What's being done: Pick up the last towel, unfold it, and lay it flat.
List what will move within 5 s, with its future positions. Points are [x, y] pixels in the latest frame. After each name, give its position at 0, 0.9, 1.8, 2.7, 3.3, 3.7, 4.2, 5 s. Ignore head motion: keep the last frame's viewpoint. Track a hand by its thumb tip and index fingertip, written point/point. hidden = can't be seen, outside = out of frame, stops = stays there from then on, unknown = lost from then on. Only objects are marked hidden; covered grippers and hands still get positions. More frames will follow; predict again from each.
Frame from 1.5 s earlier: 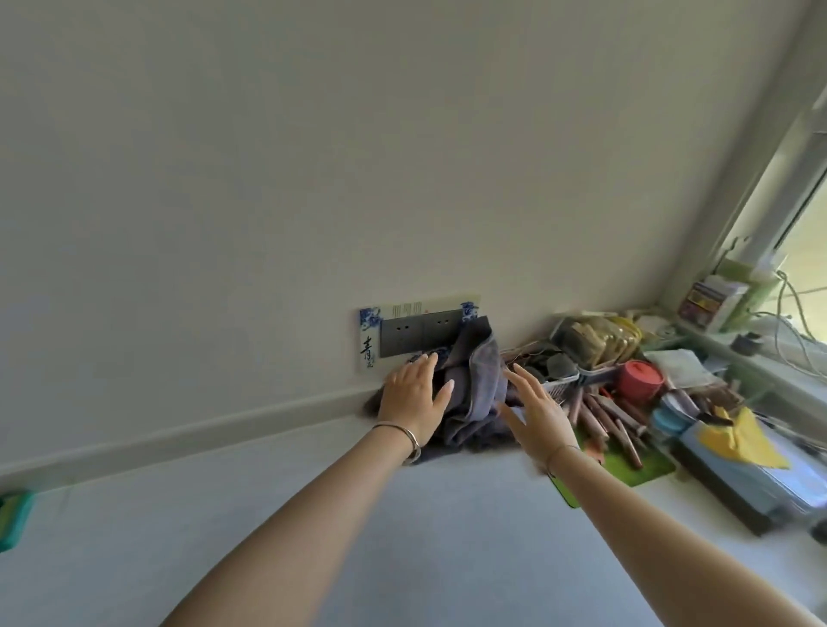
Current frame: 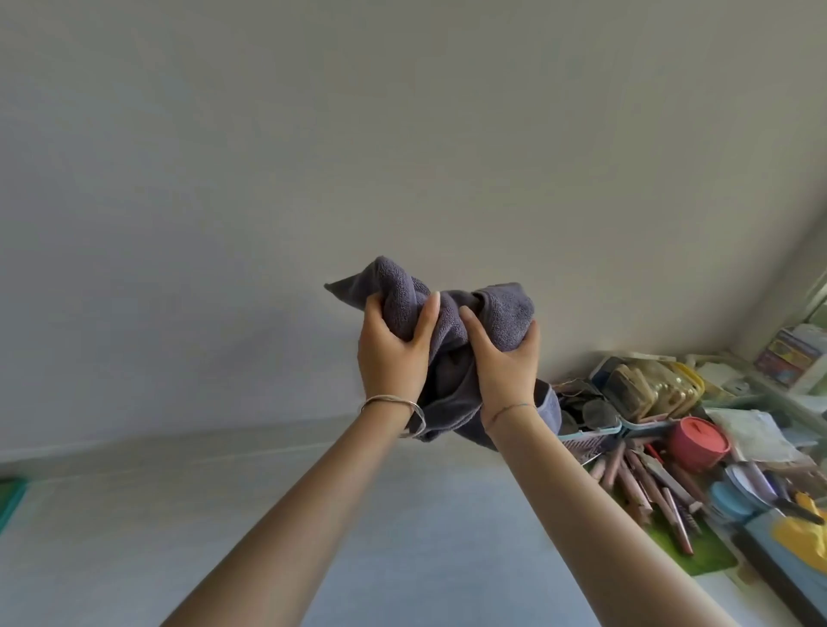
gray-purple towel: [450, 349] outside outside outside outside outside outside outside
left hand: [435, 293]/[406, 299] [119, 612]/[143, 530] outside unknown
right hand: [459, 307]/[493, 306] outside/[206, 601] outside unknown

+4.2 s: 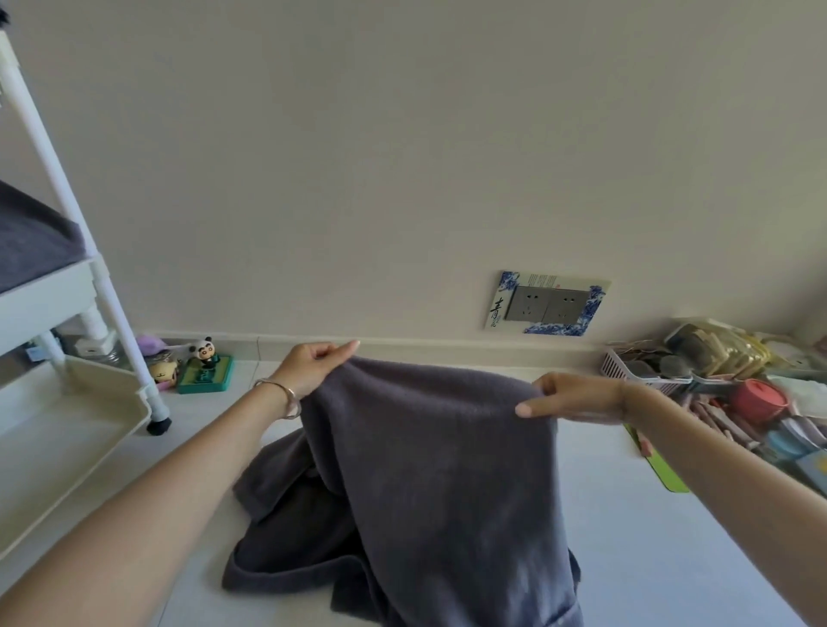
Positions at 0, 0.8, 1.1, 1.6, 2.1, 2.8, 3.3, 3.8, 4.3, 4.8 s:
gray-purple towel: [433, 498] [417, 523] [414, 533] [450, 492] [450, 498] [532, 487] [529, 494] [544, 490] [591, 495] [566, 481]
left hand: [361, 344]/[349, 364] [500, 451]/[477, 448] [508, 476]/[478, 474] [482, 441]/[459, 459] [523, 439]/[500, 431] [636, 405]/[616, 417] [592, 421]/[571, 412] [620, 416]/[611, 417] [673, 410]/[667, 386] [688, 475]/[669, 446]
right hand: [511, 417]/[519, 430] [519, 457]/[517, 467] [499, 470]/[496, 507] [622, 465]/[611, 481] [573, 455]/[601, 459] [715, 449]/[692, 466] [659, 450]/[666, 456] [651, 449]/[661, 455] [753, 447]/[759, 455] [734, 482]/[750, 523]

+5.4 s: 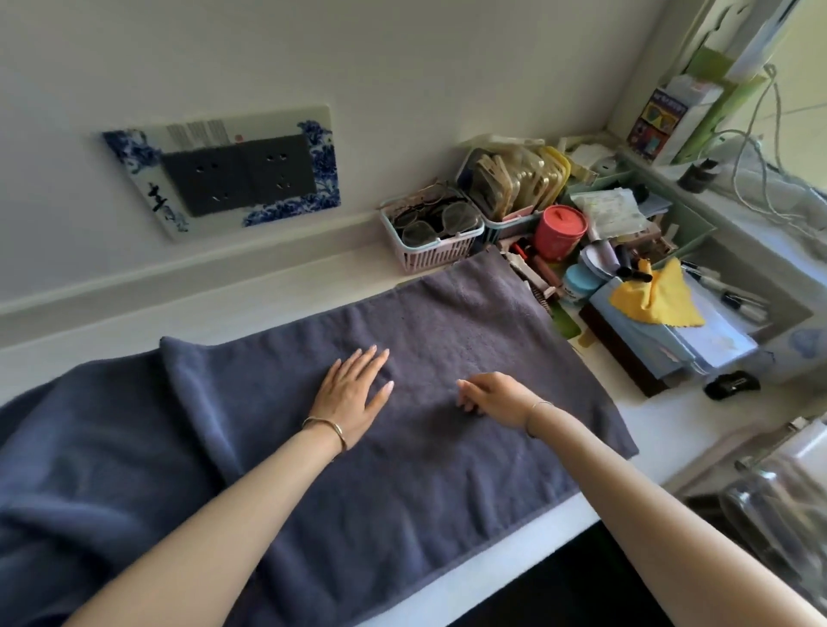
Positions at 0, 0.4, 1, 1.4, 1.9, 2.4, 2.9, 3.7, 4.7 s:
gray-purple towel: [284, 465] [270, 489] [229, 488] [159, 516] [184, 491] [220, 461] [131, 475] [243, 491] [243, 491]
left hand: [389, 383]/[384, 345] [119, 448]/[107, 416] outside outside outside outside outside outside outside
right hand: [456, 381]/[461, 409] [238, 423]/[247, 424] outside/[9, 613] outside outside outside outside outside outside

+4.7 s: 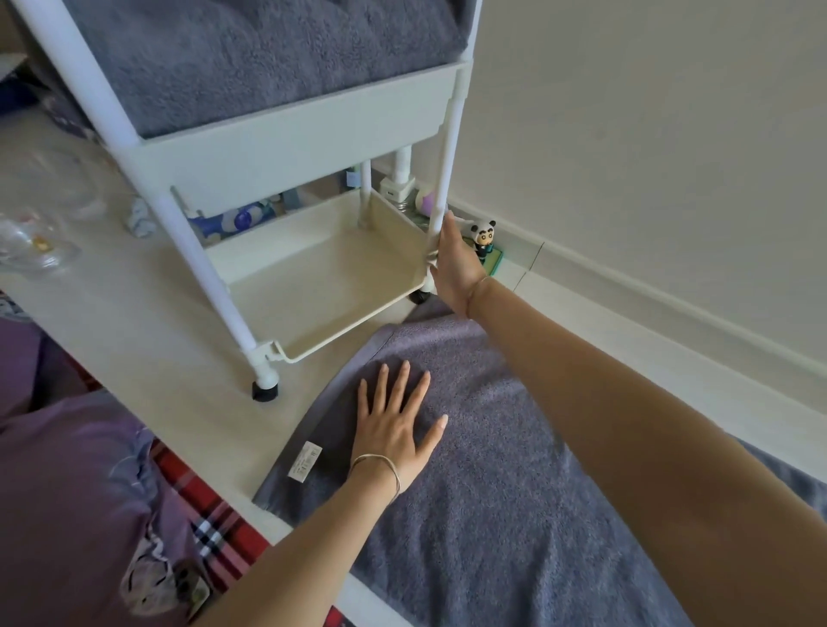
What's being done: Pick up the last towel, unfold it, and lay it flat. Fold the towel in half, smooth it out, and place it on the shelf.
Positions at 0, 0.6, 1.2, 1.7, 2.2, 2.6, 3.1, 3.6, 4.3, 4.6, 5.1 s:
gray-purple towel: [569, 524] [569, 524] [569, 524] [569, 524] [569, 524] [569, 524] outside outside outside outside [588, 550]
left hand: [441, 412]/[422, 380] [445, 414]/[424, 380] [508, 435]/[484, 376] outside/[694, 597] outside outside outside outside outside outside/[763, 564] [602, 592]/[579, 559]
right hand: [440, 215]/[418, 228] [434, 334]/[440, 302] [664, 529]/[664, 476] outside/[826, 620] outside outside outside outside outside outside [812, 600]/[800, 552]

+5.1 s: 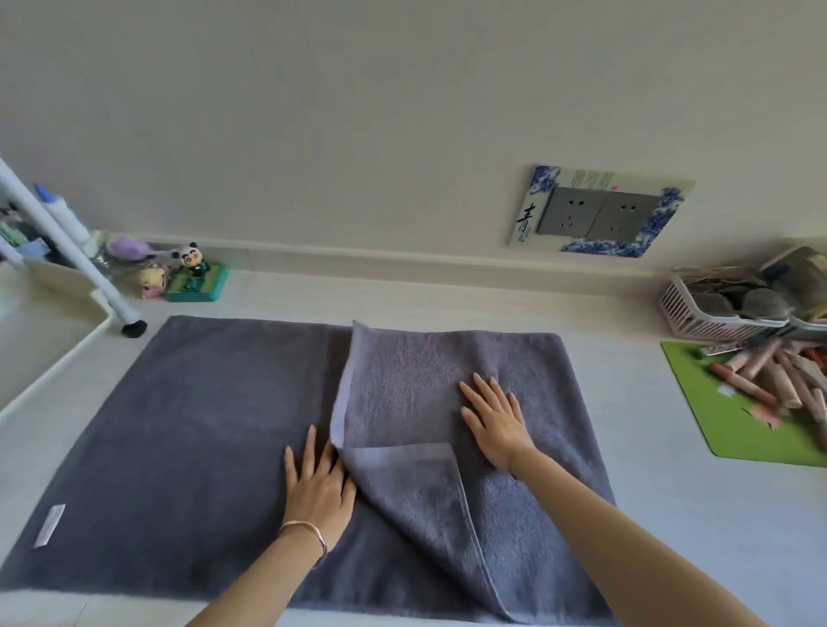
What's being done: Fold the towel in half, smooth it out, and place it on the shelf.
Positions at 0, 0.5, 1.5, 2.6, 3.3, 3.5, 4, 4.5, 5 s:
gray-purple towel: [336, 459] [427, 470] [433, 474] [457, 463] [356, 446] [349, 439] [341, 432] [331, 429] [336, 451]
left hand: [343, 481]/[340, 470] [434, 468]/[427, 436] [357, 457]/[357, 498] [378, 401]/[386, 393] [189, 472]/[168, 471] [190, 451]/[180, 454] [179, 443]/[159, 461] [183, 440]/[155, 471] [165, 519]/[148, 522]
right hand: [461, 405]/[462, 380] [539, 418]/[537, 396] [431, 384]/[428, 371] [428, 215]/[432, 227] [281, 343]/[299, 335] [267, 341]/[290, 335] [284, 320]/[291, 319] [257, 320]/[267, 317] [225, 429]/[221, 417]

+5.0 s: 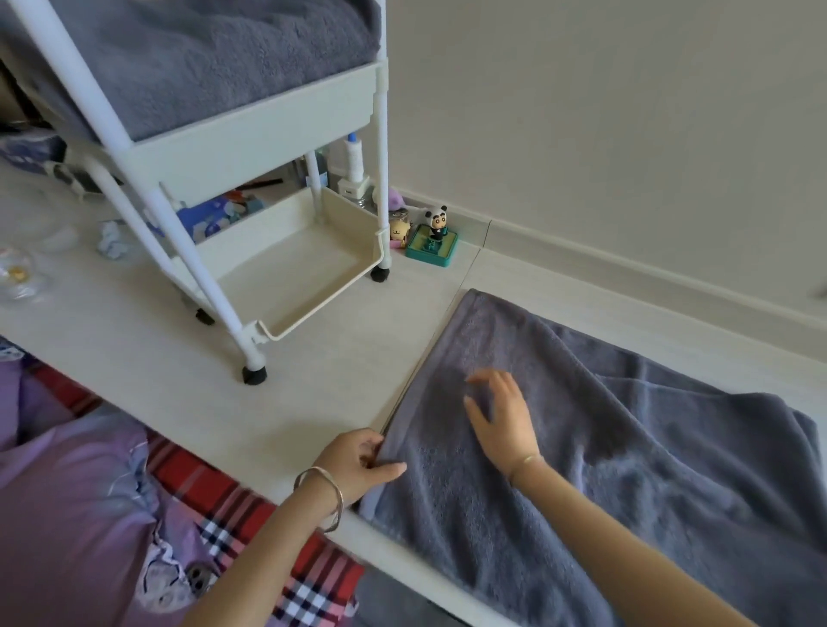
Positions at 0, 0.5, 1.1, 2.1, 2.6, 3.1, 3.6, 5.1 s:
gray-purple towel: [594, 472] [611, 497] [589, 492] [592, 462] [599, 466] [577, 466] [565, 473] [565, 473]
left hand: [408, 466]/[387, 461] [391, 452]/[380, 431] [567, 455]/[543, 433] [656, 368]/[661, 364] [677, 368]/[654, 368] [650, 356]/[633, 349] [710, 419]/[678, 377] outside/[736, 591]
right hand: [468, 400]/[467, 387] [506, 481]/[506, 466] [668, 492]/[664, 467] [729, 399]/[750, 404] [803, 406]/outside [777, 404]/[793, 417] outside outside

